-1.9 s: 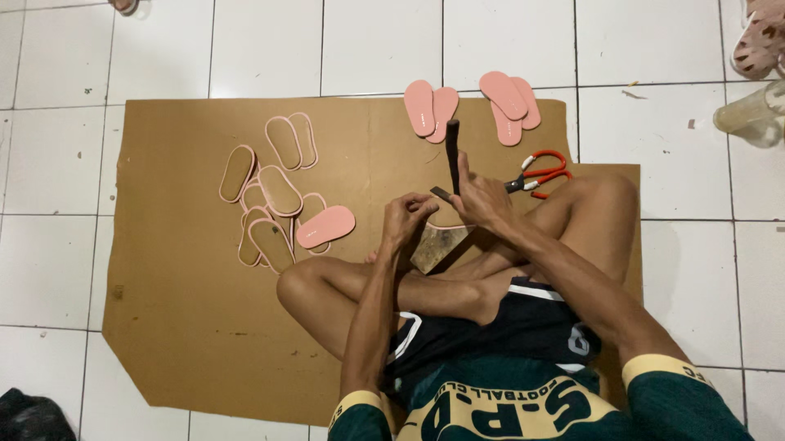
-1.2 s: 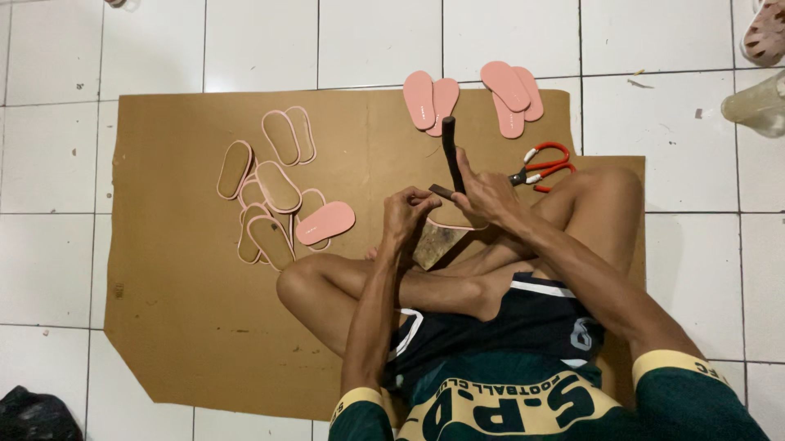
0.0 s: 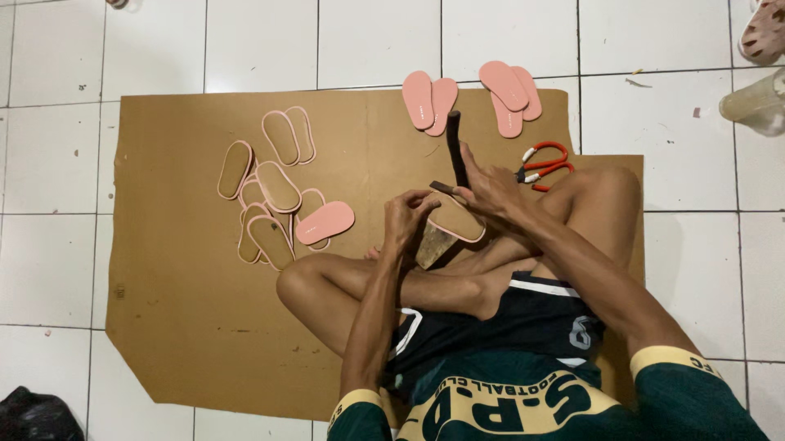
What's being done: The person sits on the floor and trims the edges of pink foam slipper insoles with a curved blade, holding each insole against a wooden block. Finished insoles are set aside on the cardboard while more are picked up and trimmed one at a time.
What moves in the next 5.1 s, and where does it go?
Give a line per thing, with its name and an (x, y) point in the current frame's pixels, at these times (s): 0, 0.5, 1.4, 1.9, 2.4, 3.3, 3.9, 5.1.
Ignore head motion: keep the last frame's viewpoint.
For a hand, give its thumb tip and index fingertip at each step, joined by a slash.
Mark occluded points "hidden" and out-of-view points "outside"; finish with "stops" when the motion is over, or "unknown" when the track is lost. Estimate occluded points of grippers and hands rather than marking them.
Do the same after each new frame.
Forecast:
pink-edged tan slipper insole: (455, 218) (452, 220) (445, 226) (445, 224) (444, 227) (437, 227) stops
right hand: (458, 192)/(464, 139) (463, 193)/(471, 139) (462, 191)/(470, 137) (466, 196)/(474, 143) (461, 197)/(459, 143) (464, 197)/(461, 145) (463, 200)/(460, 148) (455, 194)/(448, 142)

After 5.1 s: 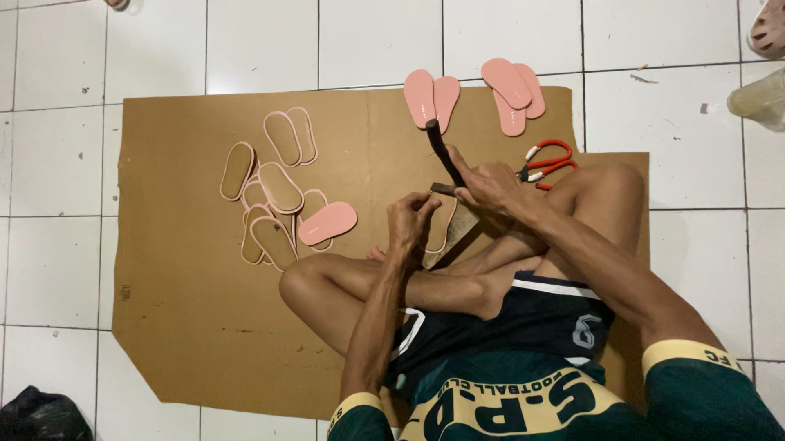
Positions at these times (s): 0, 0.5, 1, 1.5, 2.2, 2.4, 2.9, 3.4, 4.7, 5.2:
dark curved hammer-like hand tool: (445, 159) (450, 150) (460, 156) (452, 162) (447, 166) (463, 158) (447, 167) (439, 161) (437, 160) (445, 169)
right hand: (458, 192)/(450, 141) (459, 184)/(457, 130) (468, 190)/(466, 138) (464, 199)/(460, 147) (460, 202)/(456, 151) (468, 195)/(472, 143) (459, 202)/(456, 152) (457, 195)/(451, 147) (458, 194)/(448, 147) (457, 203)/(456, 154)

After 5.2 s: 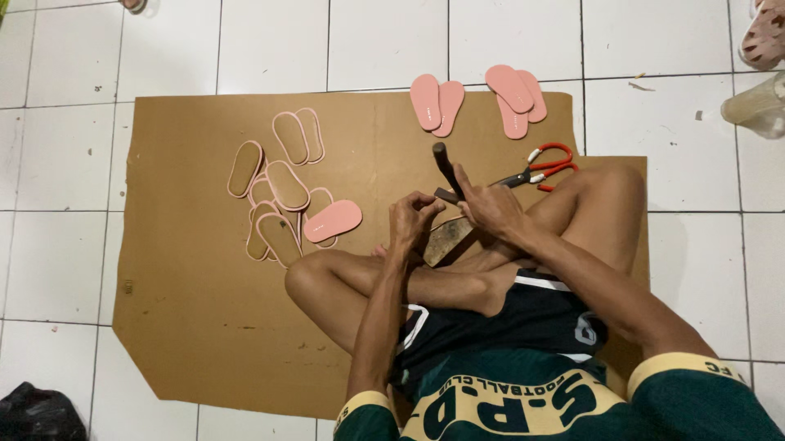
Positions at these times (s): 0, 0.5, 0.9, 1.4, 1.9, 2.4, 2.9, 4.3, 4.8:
dark curved hammer-like hand tool: (448, 173) (514, 174) (506, 179) (515, 166) (510, 166) (449, 156) (460, 174) (456, 170) (451, 161)
left hand: (441, 203)/(433, 202) (431, 207)/(428, 197) (442, 214)/(450, 209) (466, 221)/(456, 188) (431, 203)/(429, 202) (439, 199)/(434, 197) stops
right hand: (459, 207)/(459, 159) (485, 193)/(512, 165) (468, 207)/(512, 162) (479, 190)/(517, 154) (476, 185)/(525, 156) (458, 192)/(464, 155) (465, 206)/(474, 169) (466, 202)/(474, 166) (456, 198)/(467, 161)

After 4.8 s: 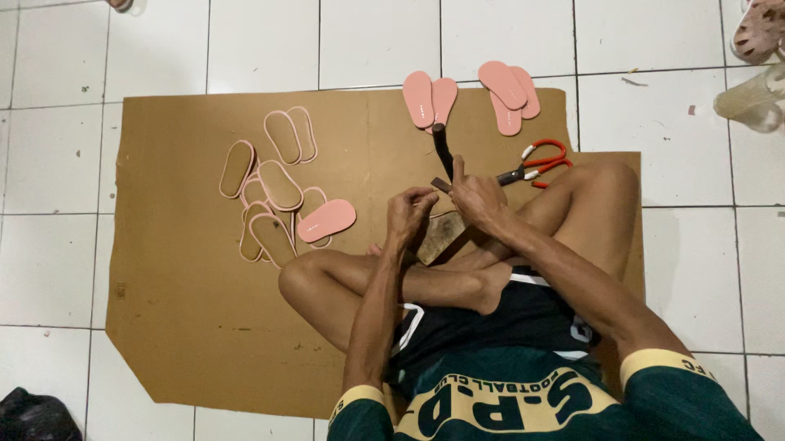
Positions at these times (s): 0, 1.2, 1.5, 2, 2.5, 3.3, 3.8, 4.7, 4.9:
dark curved hammer-like hand tool: (445, 158) (451, 157) (461, 170) (456, 171) (451, 164) (453, 163) (448, 155) (445, 157) (453, 164)
pink-edged tan slipper insole: (446, 203) (447, 205) (450, 211) (449, 214) (452, 215) (457, 219) (453, 218) (452, 222) (451, 224)

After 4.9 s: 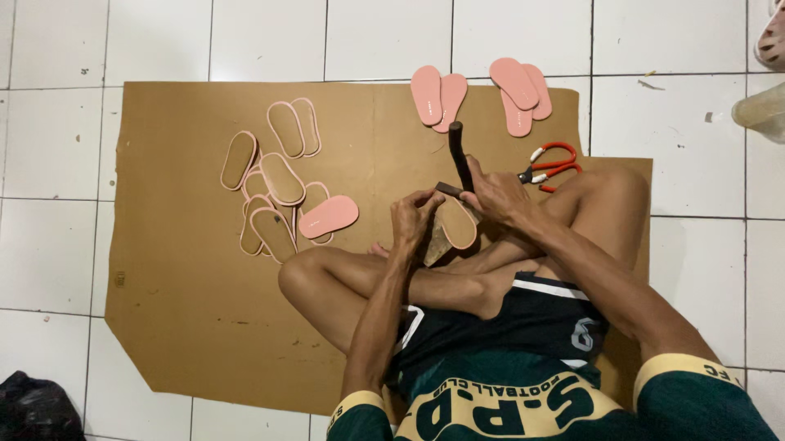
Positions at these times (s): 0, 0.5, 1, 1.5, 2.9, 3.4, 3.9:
dark curved hammer-like hand tool: (460, 162) (445, 152) (455, 144) (451, 155) (465, 149) (452, 158) (456, 145)
pink-edged tan slipper insole: (455, 223) (453, 222) (450, 216) (446, 223) (441, 221) (442, 225) (436, 215)

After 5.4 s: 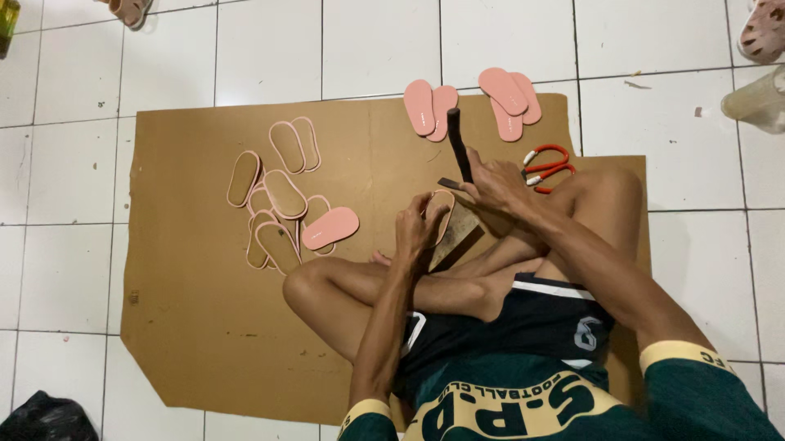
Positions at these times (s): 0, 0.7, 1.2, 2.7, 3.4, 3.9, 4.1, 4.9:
dark curved hammer-like hand tool: (460, 152) (451, 153) (438, 167) (446, 163) (478, 196) (491, 186) (485, 164) (485, 161)
left hand: (444, 202)/(429, 192) (443, 203)/(432, 195) (445, 203)/(436, 200) (437, 219)/(416, 209) (440, 220)/(418, 211) (454, 227)/(437, 211) stops
right hand: (462, 187)/(468, 149) (460, 189)/(463, 150) (459, 195)/(457, 160) (453, 199)/(455, 157) (472, 231)/(482, 195) (483, 215)/(497, 189) (476, 195)/(488, 171) (478, 195)/(485, 174)

